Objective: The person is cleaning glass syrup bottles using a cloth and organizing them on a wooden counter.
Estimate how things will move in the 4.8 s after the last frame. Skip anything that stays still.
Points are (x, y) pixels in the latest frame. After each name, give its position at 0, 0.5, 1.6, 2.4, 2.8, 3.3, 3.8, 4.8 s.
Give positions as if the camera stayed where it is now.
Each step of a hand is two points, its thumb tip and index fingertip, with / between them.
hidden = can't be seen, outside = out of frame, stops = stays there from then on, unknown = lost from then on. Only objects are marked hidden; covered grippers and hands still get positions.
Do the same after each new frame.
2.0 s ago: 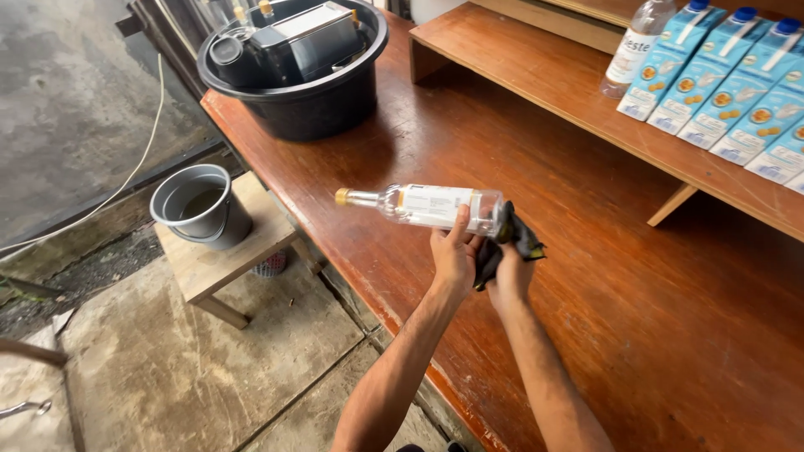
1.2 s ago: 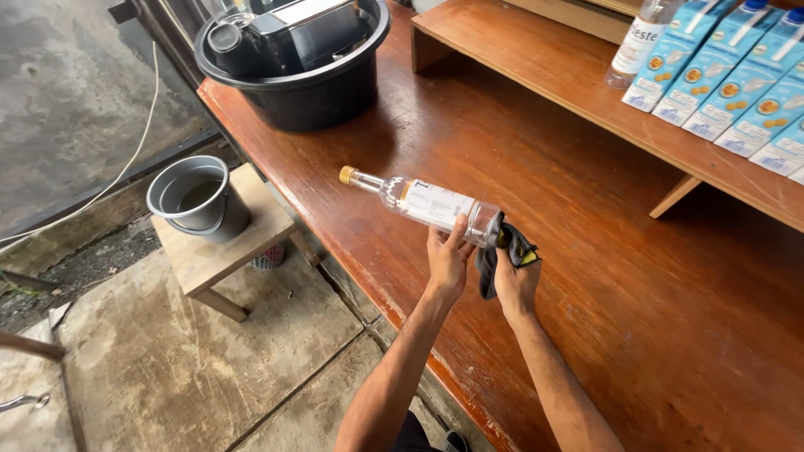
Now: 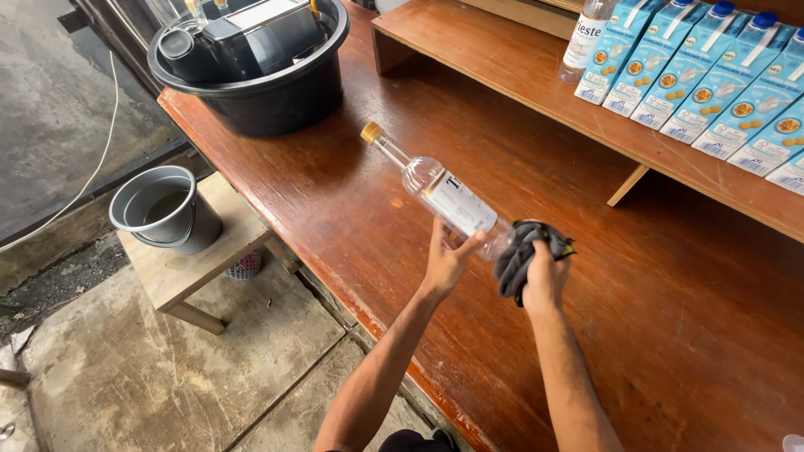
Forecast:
clear glass syrup bottle with gold cap and white label: (446, 196) (481, 233) (521, 264) (499, 252) (492, 248) (486, 248) (469, 252) (490, 263)
dark gray and yellow cloth: (528, 252) (521, 257) (565, 252) (538, 234) (532, 242) (534, 224) (556, 232) (548, 210)
left hand: (485, 231)/(459, 206) (505, 271)/(476, 239) (518, 307)/(522, 274) (477, 283)/(484, 234) (475, 275)/(476, 246) (456, 269)/(469, 235) (442, 276)/(451, 236) (482, 307)/(480, 273)
right hand: (517, 224)/(520, 224) (513, 252)/(520, 228) (531, 238)/(537, 229) (502, 229)/(511, 202) (479, 241)/(487, 220) (521, 231)/(532, 211) (536, 206)/(542, 218) (527, 193)/(532, 194)

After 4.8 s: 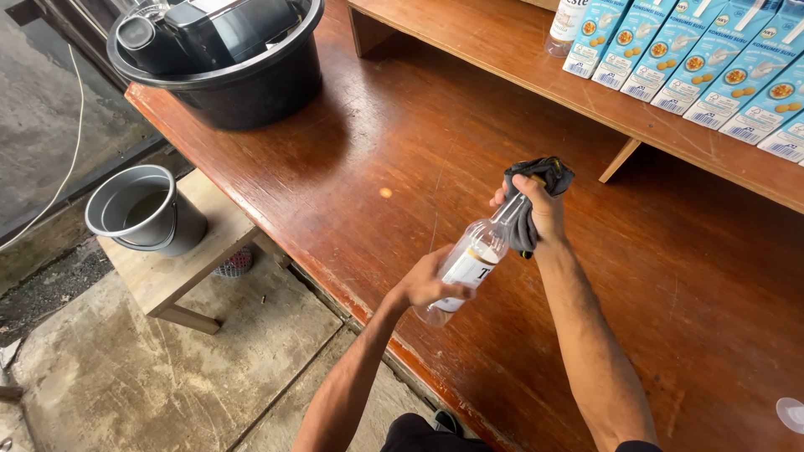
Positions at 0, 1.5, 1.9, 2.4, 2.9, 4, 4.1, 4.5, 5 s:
clear glass syrup bottle with gold cap and white label: (477, 254) (447, 238) (466, 231) (430, 206) (380, 182) (387, 190) (392, 198) (414, 216) (372, 213)
dark gray and yellow cloth: (534, 195) (511, 206) (516, 173) (456, 188) (422, 238) (458, 244) (458, 244) (455, 235) (443, 221)
left hand: (472, 300)/(469, 264) (429, 268)/(428, 221) (466, 270)/(442, 230) (455, 219)/(439, 217) (406, 183)/(389, 197) (425, 206)/(397, 182) (437, 217)/(412, 195) (448, 230)/(402, 194) (410, 222)/(363, 205)
right hand: (512, 178)/(518, 179) (485, 171)/(490, 189) (552, 133)/(517, 149) (454, 175)/(456, 167) (420, 246)/(431, 217) (455, 230)/(447, 236) (455, 231)/(449, 240) (443, 214)/(446, 222) (442, 199)/(439, 213)

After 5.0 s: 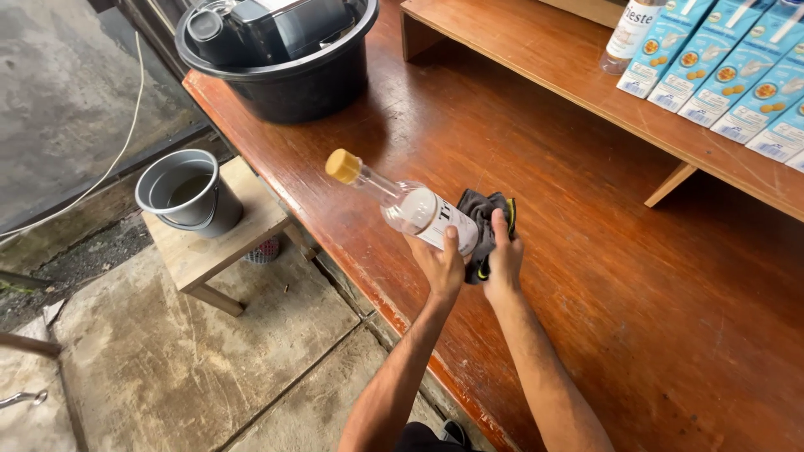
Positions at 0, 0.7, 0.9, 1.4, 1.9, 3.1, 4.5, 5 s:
clear glass syrup bottle with gold cap and white label: (418, 212) (326, 224) (294, 243) (202, 284) (142, 312) (236, 394) (471, 313) (537, 337)
dark gray and yellow cloth: (486, 227) (424, 254) (409, 259) (359, 298) (344, 326) (319, 314) (530, 299) (591, 317)
left hand: (456, 224)/(409, 204) (349, 223)/(323, 229) (308, 236)/(295, 230) (211, 286)/(217, 269) (158, 327)/(171, 310) (253, 440)/(229, 363) (491, 353)/(480, 283) (536, 374)/(555, 347)
right hand: (489, 206)/(483, 219) (400, 249)/(411, 250) (387, 258)/(393, 264) (316, 301)/(322, 303) (273, 355)/(291, 343) (197, 367)/(229, 337) (486, 285)/(511, 282) (579, 326)/(584, 302)

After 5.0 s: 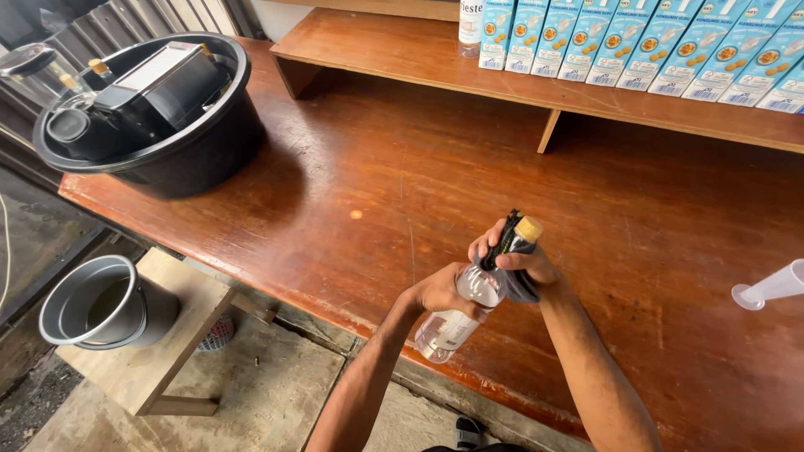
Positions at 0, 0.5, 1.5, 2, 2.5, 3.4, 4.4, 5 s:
clear glass syrup bottle with gold cap and white label: (475, 291) (485, 227) (470, 194) (441, 181) (399, 143) (391, 39) outside outside
dark gray and yellow cloth: (514, 260) (528, 222) (527, 246) stops
left hand: (484, 321)/(491, 294) (500, 253)/(485, 220) (474, 218)/(454, 184) (434, 195)/(433, 165) (400, 160)/(414, 129) (402, 96)/(405, 53) (443, 47)/(440, 12) (457, 48)/(453, 23)
right hand: (494, 265)/(493, 245) (505, 204)/(518, 208) (466, 231)/(459, 195) (439, 218)/(440, 161) (413, 188)/(422, 141) (398, 81)/(433, 52) (444, 39)/(470, 19) (465, 46)/(481, 38)

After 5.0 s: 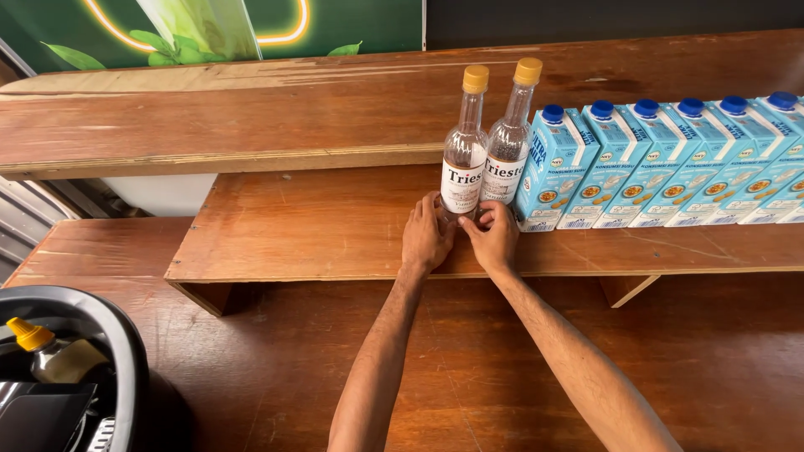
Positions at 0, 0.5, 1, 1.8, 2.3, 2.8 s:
left hand: (454, 226)/(438, 194) (456, 215)/(434, 184) (462, 210)/(432, 180) (451, 248)/(428, 208) (468, 284)/(462, 228) (575, 326)/(589, 257)
right hand: (462, 219)/(482, 206) (472, 220)/(510, 189) (479, 223)/(506, 190) (474, 228)/(491, 198) (500, 272)/(504, 220) (660, 324)/(667, 267)

